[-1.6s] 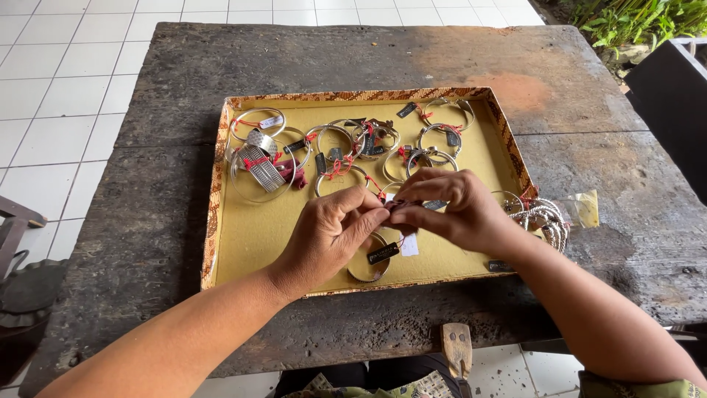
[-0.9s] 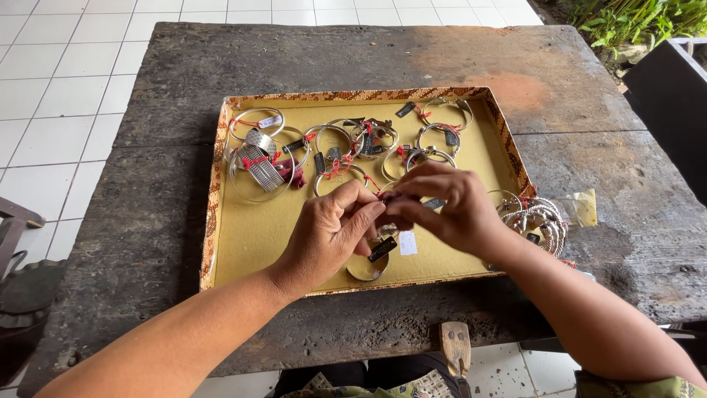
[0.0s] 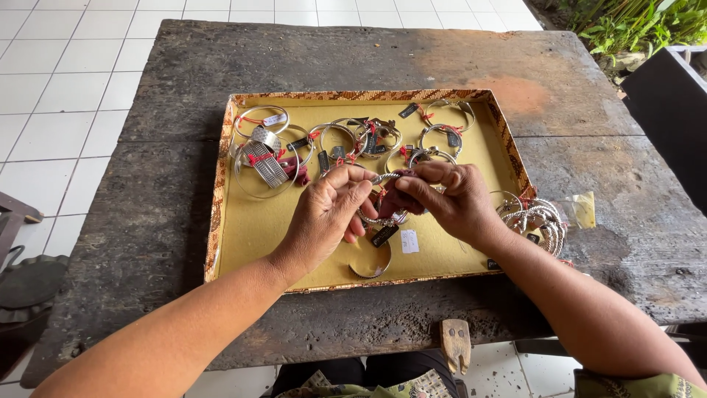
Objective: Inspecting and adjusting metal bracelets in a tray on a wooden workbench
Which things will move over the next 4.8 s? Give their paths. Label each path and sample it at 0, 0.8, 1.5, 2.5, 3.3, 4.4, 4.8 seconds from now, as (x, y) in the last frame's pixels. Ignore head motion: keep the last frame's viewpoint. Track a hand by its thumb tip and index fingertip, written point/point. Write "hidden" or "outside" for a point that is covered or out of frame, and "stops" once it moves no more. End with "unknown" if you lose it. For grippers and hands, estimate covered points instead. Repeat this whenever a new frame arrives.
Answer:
maroon polishing cloth: (402, 196) (396, 184) (403, 190) (409, 170) (413, 181) (399, 196) (407, 205)
left hand: (368, 183)/(375, 182) (376, 191)/(381, 191) (383, 204)/(394, 194) (375, 186)/(377, 178) (386, 210)/(385, 185) (368, 191)/(373, 176) (381, 189)/(390, 165)
right hand: (398, 180)/(396, 190) (393, 186)/(389, 178) (397, 177)/(394, 192) (400, 179)/(404, 173) (400, 183)/(401, 179) (386, 200)/(385, 187) (404, 202)/(390, 198)

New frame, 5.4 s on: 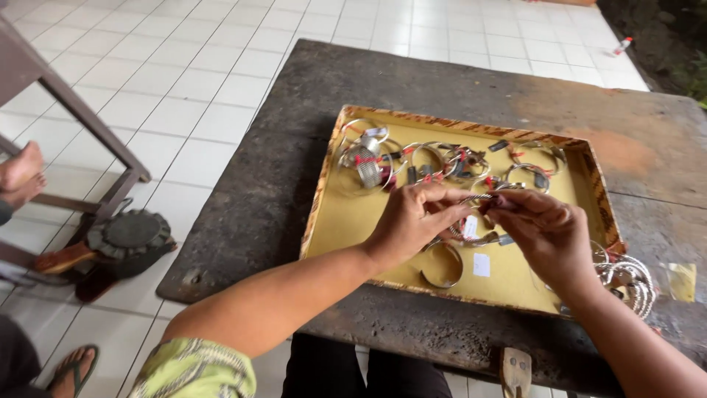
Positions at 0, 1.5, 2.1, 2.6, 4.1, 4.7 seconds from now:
twisted silver bracelet with tags: (472, 220) (478, 233) (485, 241) (487, 245) (474, 218) (469, 229)
maroon polishing cloth: (498, 206) (477, 248) (472, 258) (470, 260) (497, 207) hidden
left hand: (468, 214)/(473, 196) (463, 211)/(482, 205) (466, 222)/(470, 226) (475, 227)/(472, 224) (468, 215)/(465, 222) (469, 229)/(468, 232)
right hand: (490, 218)/(492, 197) (471, 222)/(463, 239) (459, 242)/(463, 261) (461, 244)/(465, 260) (483, 213)/(479, 198) (483, 217)/(463, 208)

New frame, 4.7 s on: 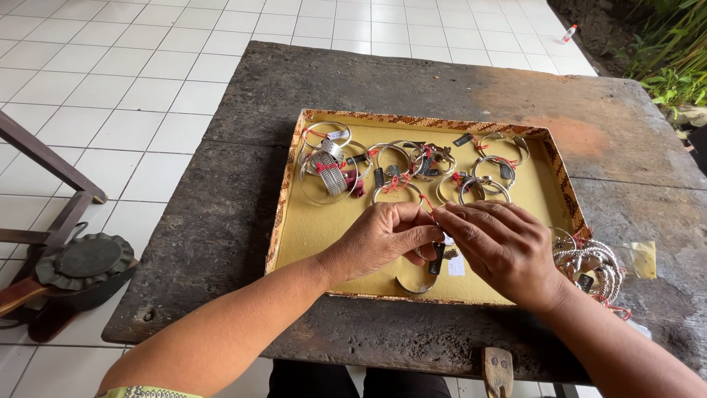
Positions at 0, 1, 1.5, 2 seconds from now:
left hand: (443, 234)/(442, 236) (444, 236)/(438, 240) (447, 233)/(441, 239) (449, 237)/(437, 249)

